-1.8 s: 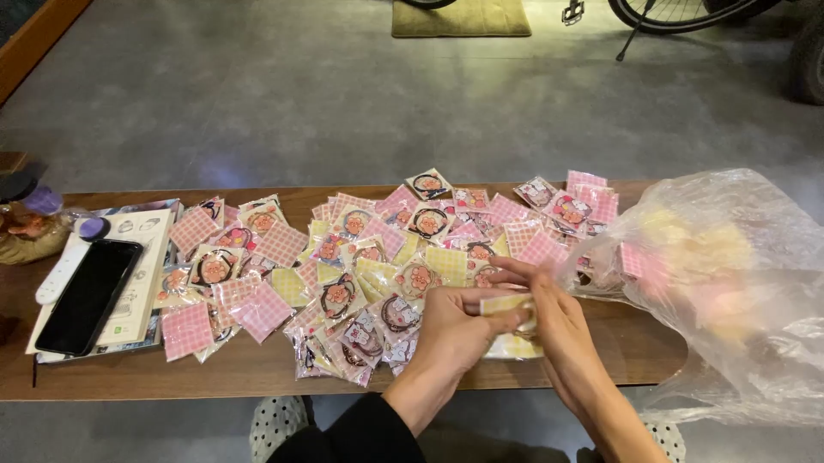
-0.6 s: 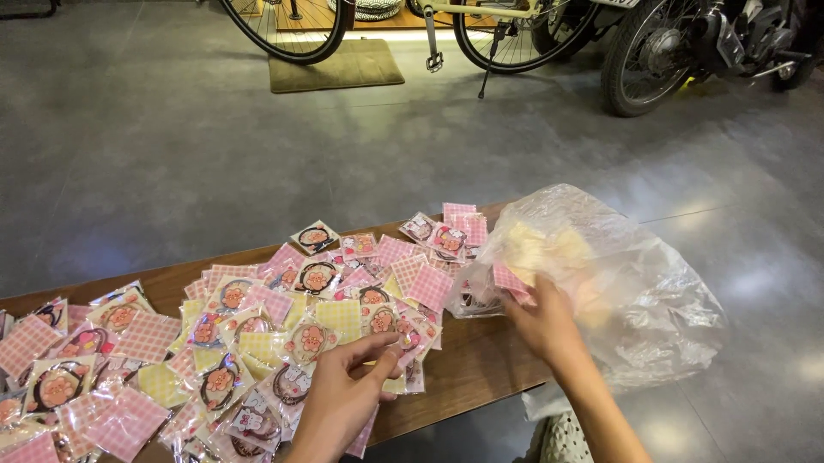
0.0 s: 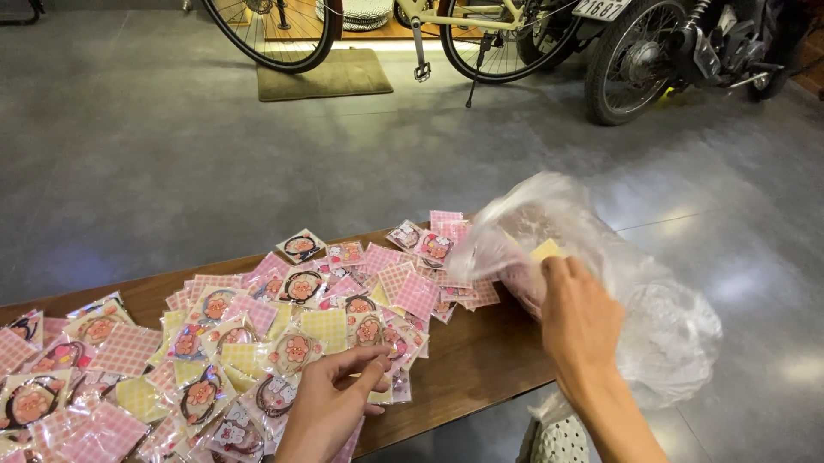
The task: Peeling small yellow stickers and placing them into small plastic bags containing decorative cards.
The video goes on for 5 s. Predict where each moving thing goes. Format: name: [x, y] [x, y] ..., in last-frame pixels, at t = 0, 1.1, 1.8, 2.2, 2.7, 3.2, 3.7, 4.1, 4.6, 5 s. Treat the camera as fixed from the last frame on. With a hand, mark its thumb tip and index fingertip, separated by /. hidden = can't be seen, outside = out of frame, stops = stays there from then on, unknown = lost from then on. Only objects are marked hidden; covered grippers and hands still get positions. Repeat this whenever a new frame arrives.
translucent plastic shopping bag: [605, 277] [631, 269] [577, 289] stops
left hand: [385, 358]/[395, 349] [380, 357]/[395, 350] [348, 413]/[347, 390] [355, 449]/[362, 402] [354, 397]/[355, 386] [361, 326]/[341, 302] [361, 340]/[350, 318] [361, 338]/[362, 330] [367, 342]/[365, 332] [385, 342]/[389, 331]
right hand: [558, 287]/[552, 280] [589, 244]/[589, 237] [516, 250]/[510, 232] [394, 339]/[386, 315] [371, 380]/[377, 369] [402, 338]/[404, 302] [383, 334]/[392, 289] [385, 332]/[389, 295] [392, 321]/[392, 299] [381, 343]/[375, 331]

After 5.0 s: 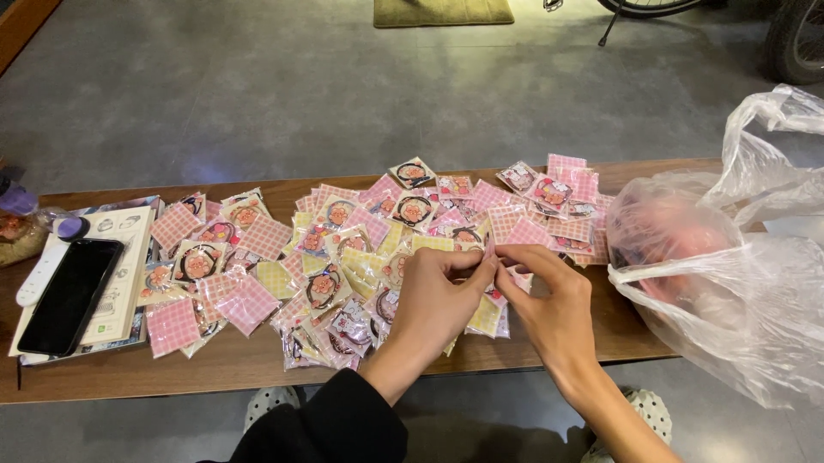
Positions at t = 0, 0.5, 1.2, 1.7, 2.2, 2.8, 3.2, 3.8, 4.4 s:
pink gingham card packet: [491, 253] [508, 260] [497, 250] [479, 231] [485, 230] [507, 240] [509, 235] [503, 238] [521, 250]
black cord bracelet: hidden hidden hidden [573, 205] [751, 210] hidden hidden hidden hidden
left hand: [502, 264]/[505, 255] [485, 275]/[500, 268] [483, 248]/[489, 238] [473, 232]/[471, 266] [500, 251]/[469, 230] [502, 247]/[502, 253] [499, 253]/[498, 244] [502, 242]/[506, 246] [517, 254]/[522, 252]
right hand: [494, 266]/[491, 253] [518, 254]/[520, 244] [531, 240]/[506, 231] [596, 198]/[601, 191] [778, 191]/[769, 195] [690, 202]/[680, 189] [662, 204]/[654, 185] [517, 246]/[514, 236] [530, 233]/[518, 230]

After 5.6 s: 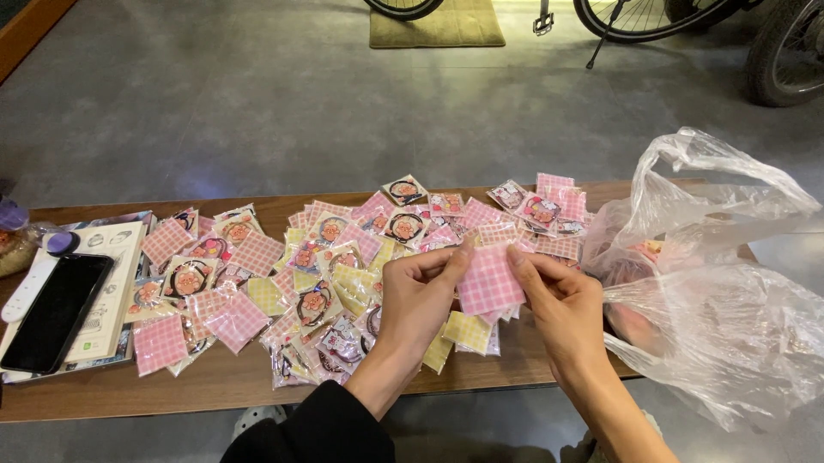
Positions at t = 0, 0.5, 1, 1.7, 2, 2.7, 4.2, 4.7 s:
pink gingham card packet: [489, 277] [550, 256] [671, 248] hidden hidden hidden hidden hidden
left hand: [471, 249]/[475, 247] [467, 242]/[490, 261] [443, 357]/[479, 334] [441, 350]/[448, 351] [441, 351]/[452, 320] [456, 339]/[457, 312] [472, 267]/[471, 261] [479, 277]/[484, 287]
right hand: [507, 252]/[498, 256] [603, 227]/[581, 261] [710, 211]/[691, 246] [680, 223]/[694, 245] [474, 331]/[466, 325] [485, 319]/[489, 300] [494, 255]/[500, 243] [485, 271]/[479, 264]

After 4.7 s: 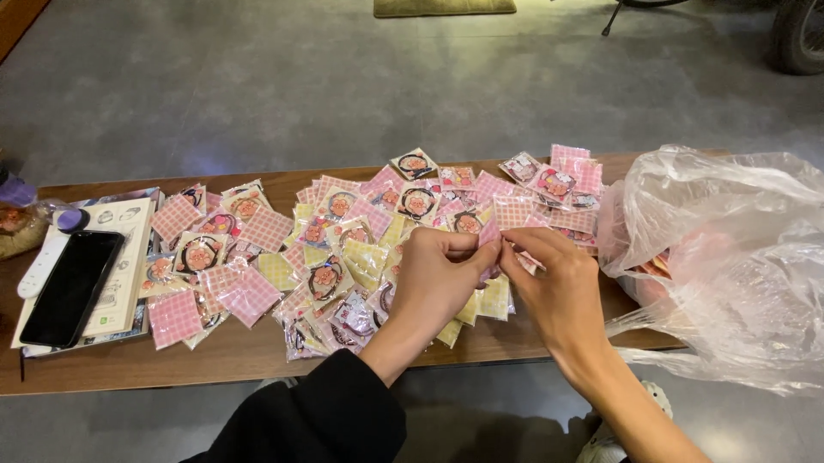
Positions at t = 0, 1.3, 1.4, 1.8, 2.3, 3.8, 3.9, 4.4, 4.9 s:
translucent plastic shopping bag: [715, 264] [715, 264] [715, 264] [715, 264] [715, 264] [697, 257] [704, 257] [682, 265] [682, 265]
pink gingham card packet: [491, 242] [509, 245] [506, 244] [491, 232] [498, 230] [524, 253] [520, 251] [519, 227] [525, 232]
dark cord bracelet: hidden hidden hidden hidden [736, 195] [595, 240] hidden hidden hidden
left hand: [496, 251]/[501, 262] [489, 256]/[506, 246] [485, 256]/[499, 239] [480, 235]/[482, 221] [509, 248]/[482, 206] [525, 251]/[533, 250] [518, 249]/[531, 253] [506, 235]/[507, 222] [512, 236]/[516, 230]
right hand: [503, 246]/[496, 238] [543, 229]/[558, 202] [548, 220]/[558, 201] [516, 220]/[504, 221] [749, 149]/[741, 160] [599, 226]/[591, 222] [605, 212]/[602, 205] [531, 206]/[533, 200] [521, 210]/[519, 198]

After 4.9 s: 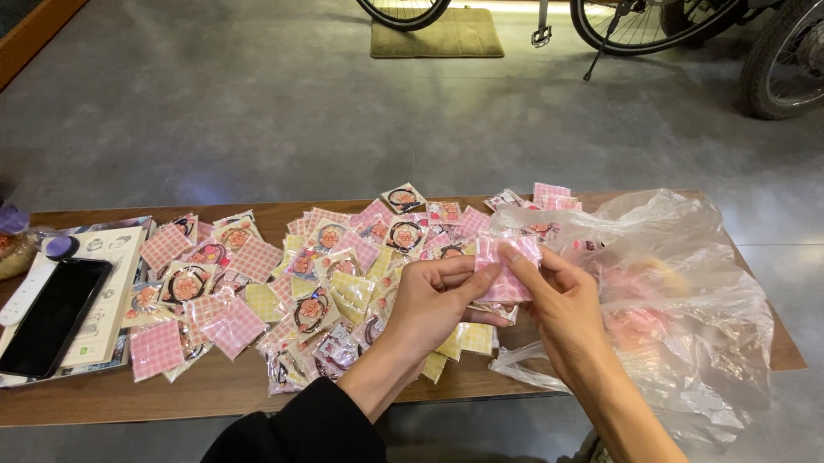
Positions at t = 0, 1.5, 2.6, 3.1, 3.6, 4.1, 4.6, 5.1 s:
translucent plastic shopping bag: [650, 306] [650, 306] [710, 310] [664, 304] [647, 290] [614, 291] stops
pink gingham card packet: [506, 269] [489, 285] [626, 261] [608, 263] [608, 263] [608, 263] hidden hidden
yellow gingham card packet: hidden hidden hidden hidden hidden [481, 280] [477, 260] [473, 271]
left hand: [492, 274]/[497, 267] [460, 251]/[490, 262] [578, 302]/[590, 284] [534, 241]/[561, 257] [517, 249]/[531, 253] [480, 269]/[485, 273] [468, 272]/[462, 278] [476, 265]/[469, 275]
right hand: [501, 249]/[500, 236] [517, 273]/[510, 285] [655, 246]/[657, 247] [477, 372]/[483, 358] [512, 339]/[507, 310] [488, 297]/[484, 278] [470, 291]/[491, 252] [487, 273]/[480, 246]

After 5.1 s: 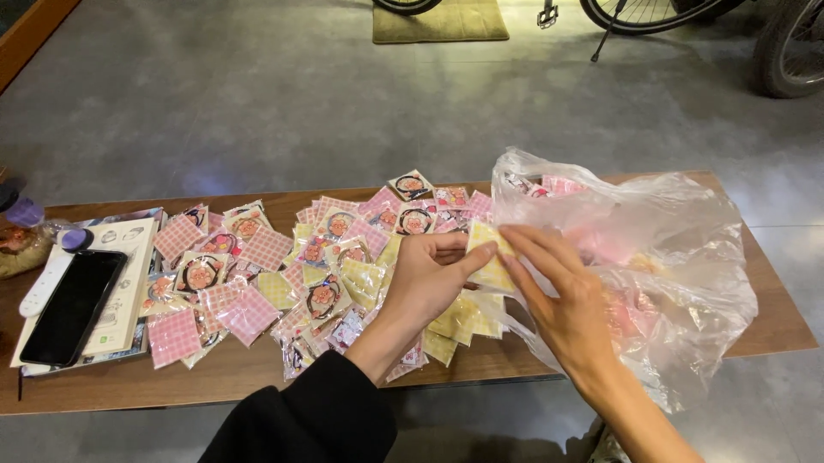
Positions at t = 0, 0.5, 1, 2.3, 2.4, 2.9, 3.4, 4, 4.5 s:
yellow gingham card packet: [488, 256] [489, 261] [499, 260] [499, 253] [499, 253] [493, 261] [510, 257] stops
left hand: [491, 250]/[484, 260] [498, 267]/[497, 253] [501, 270]/[509, 255] [488, 261]/[486, 239] [485, 259]/[483, 237] [492, 278]/[487, 245] [503, 264]/[498, 257] stops
right hand: [503, 257]/[496, 231] [507, 264]/[500, 250] [514, 266]/[510, 257] [540, 235]/[519, 235] [535, 237]/[516, 249] [596, 219]/[600, 241] [548, 225]/[528, 234] [528, 243]/[523, 244] [528, 241]/[521, 246]

